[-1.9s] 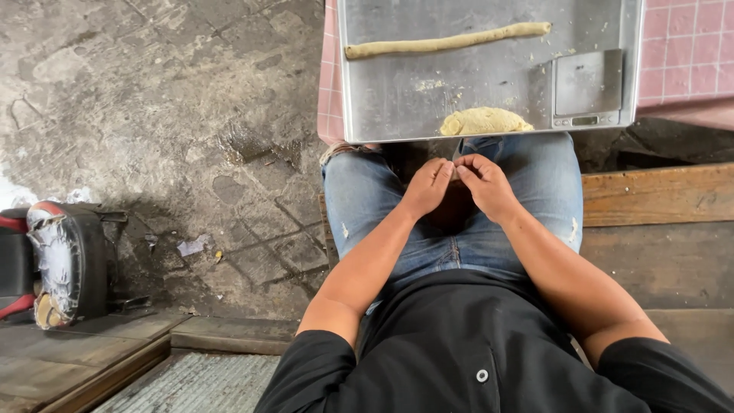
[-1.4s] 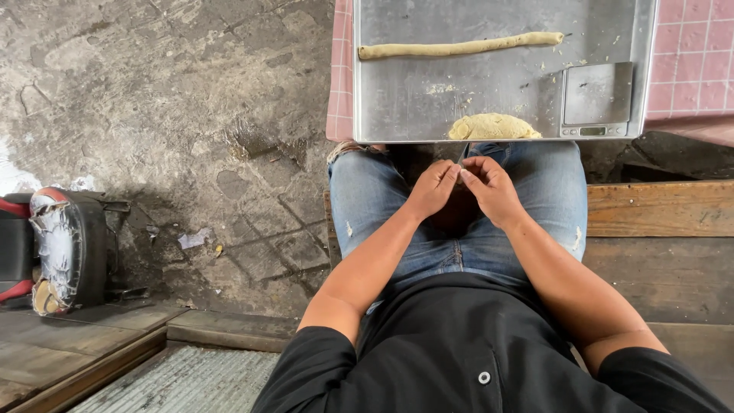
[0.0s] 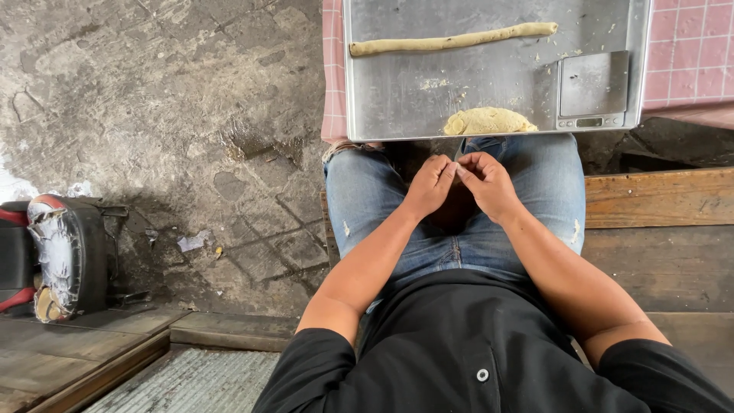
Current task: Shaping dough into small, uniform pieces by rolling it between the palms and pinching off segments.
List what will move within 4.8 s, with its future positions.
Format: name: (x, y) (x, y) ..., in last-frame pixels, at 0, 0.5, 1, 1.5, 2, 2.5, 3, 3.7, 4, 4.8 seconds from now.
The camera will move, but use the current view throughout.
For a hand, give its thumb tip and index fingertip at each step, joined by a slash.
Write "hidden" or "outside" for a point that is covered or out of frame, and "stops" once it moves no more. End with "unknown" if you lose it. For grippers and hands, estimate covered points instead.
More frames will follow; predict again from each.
left hand: (453, 163)/(452, 178) (452, 162)/(446, 184) (456, 161)/(456, 173) (457, 165)/(457, 169) stops
right hand: (456, 169)/(457, 162) (457, 166)/(457, 163) (458, 169)/(454, 165) (461, 168)/(462, 159) (460, 167)/(459, 169) (462, 164)/(462, 166) stops

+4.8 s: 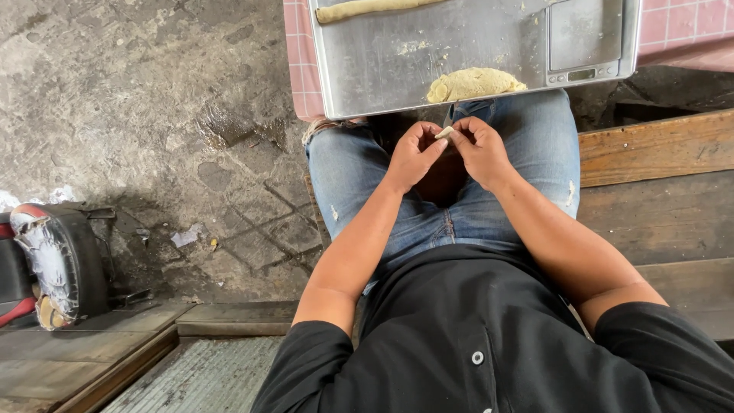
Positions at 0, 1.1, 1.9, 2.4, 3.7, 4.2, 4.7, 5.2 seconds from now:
right hand: (454, 133)/(451, 132) (455, 128)/(447, 122) (453, 136)/(461, 115) (450, 134)/(450, 134) (447, 135)/(447, 134) (444, 141)/(446, 126) (440, 138)/(443, 130) (448, 137)/(453, 127)

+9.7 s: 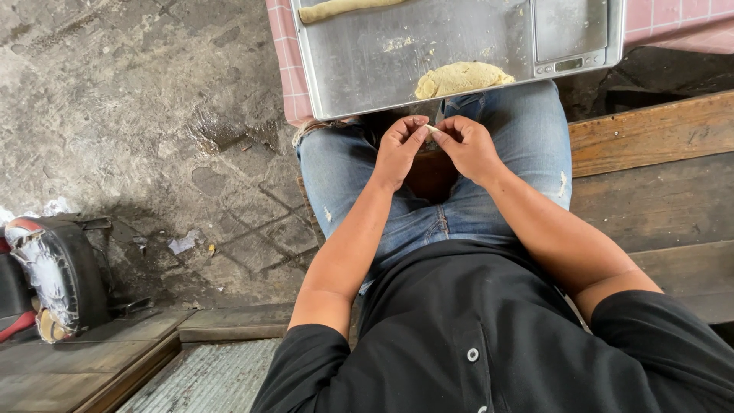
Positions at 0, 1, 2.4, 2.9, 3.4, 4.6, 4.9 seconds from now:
left hand: (426, 129)/(428, 119) (418, 121)/(426, 123) (435, 129)/(436, 124) (441, 138)/(435, 123) (435, 134)/(430, 121) stops

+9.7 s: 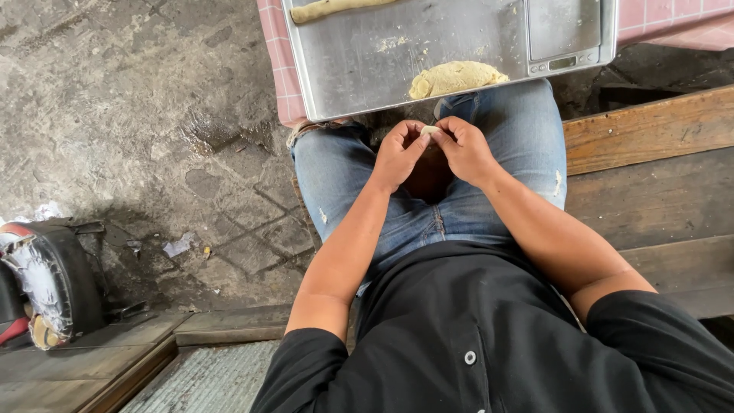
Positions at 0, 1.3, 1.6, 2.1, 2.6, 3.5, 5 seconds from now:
right hand: (435, 132)/(433, 134) (438, 132)/(442, 113) (437, 129)/(438, 114) (433, 135)/(431, 122) (430, 138)/(433, 118) (432, 137)/(433, 125) (435, 130)/(435, 130)

